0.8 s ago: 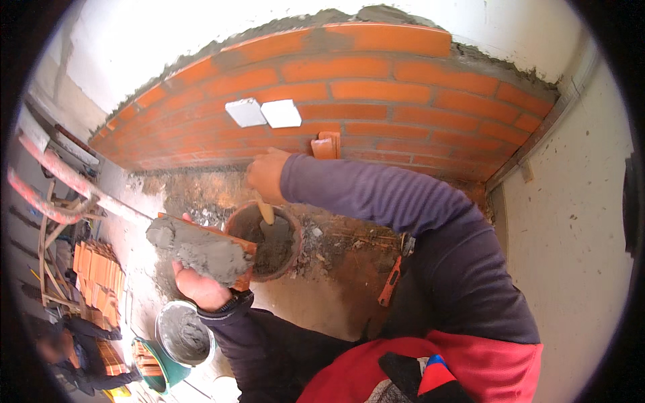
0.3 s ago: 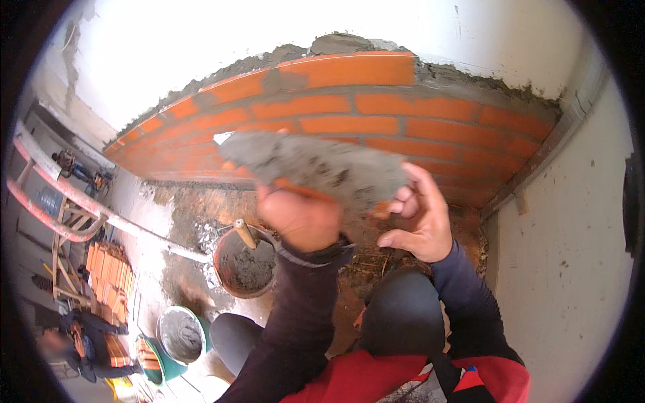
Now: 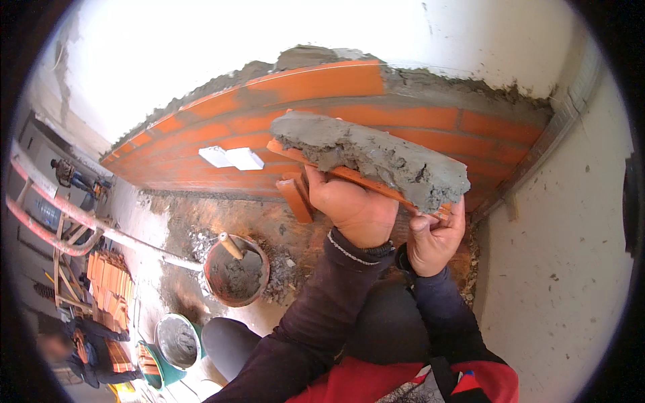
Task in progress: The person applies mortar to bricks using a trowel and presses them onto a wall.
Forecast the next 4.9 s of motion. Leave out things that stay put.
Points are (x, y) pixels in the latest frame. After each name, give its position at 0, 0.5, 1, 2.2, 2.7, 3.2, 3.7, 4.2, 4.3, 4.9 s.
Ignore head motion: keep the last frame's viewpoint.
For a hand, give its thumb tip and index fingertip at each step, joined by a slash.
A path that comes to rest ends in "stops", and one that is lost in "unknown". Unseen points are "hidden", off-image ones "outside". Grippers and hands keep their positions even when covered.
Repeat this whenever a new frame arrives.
long orange brick tile with mortar: (369, 163) (427, 154) (503, 148) (467, 120) (464, 105) (464, 98) (458, 84) stops
left hand: (307, 151)/(335, 123) (369, 156)/(396, 122) (442, 150)/(473, 162) (357, 60)/(350, 59) (351, 50)/(345, 52) (353, 49)/(347, 51) (353, 47)/(348, 51) (391, 67)/(380, 57) (397, 70)/(384, 58) (401, 62)/(384, 54)
right hand: (414, 221)/(441, 176) (464, 207)/(469, 177) (542, 204)/(532, 165) (495, 140)/(483, 126) (492, 113)/(478, 102) (490, 102)/(482, 94) (477, 91)/(474, 84) (469, 86)/(473, 80) (469, 85)/(473, 79) (462, 91)/(468, 105)

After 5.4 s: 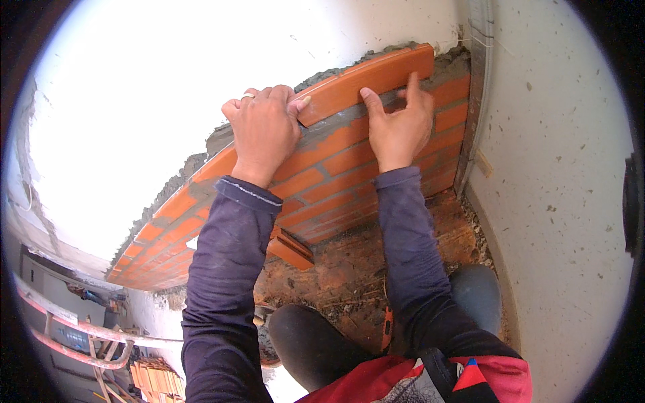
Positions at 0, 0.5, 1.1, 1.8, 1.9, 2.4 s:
left hand: (299, 97)/(288, 100) (301, 94)/(290, 100) (303, 101)/(290, 94) (307, 107)/(290, 98) (309, 107)/(293, 95) (273, 151)/(262, 144)
right hand: (363, 92)/(408, 79) (360, 83)/(421, 56) (354, 78)/(419, 52) (376, 77)/(422, 53) (384, 79)/(424, 54) (385, 75)/(379, 76)

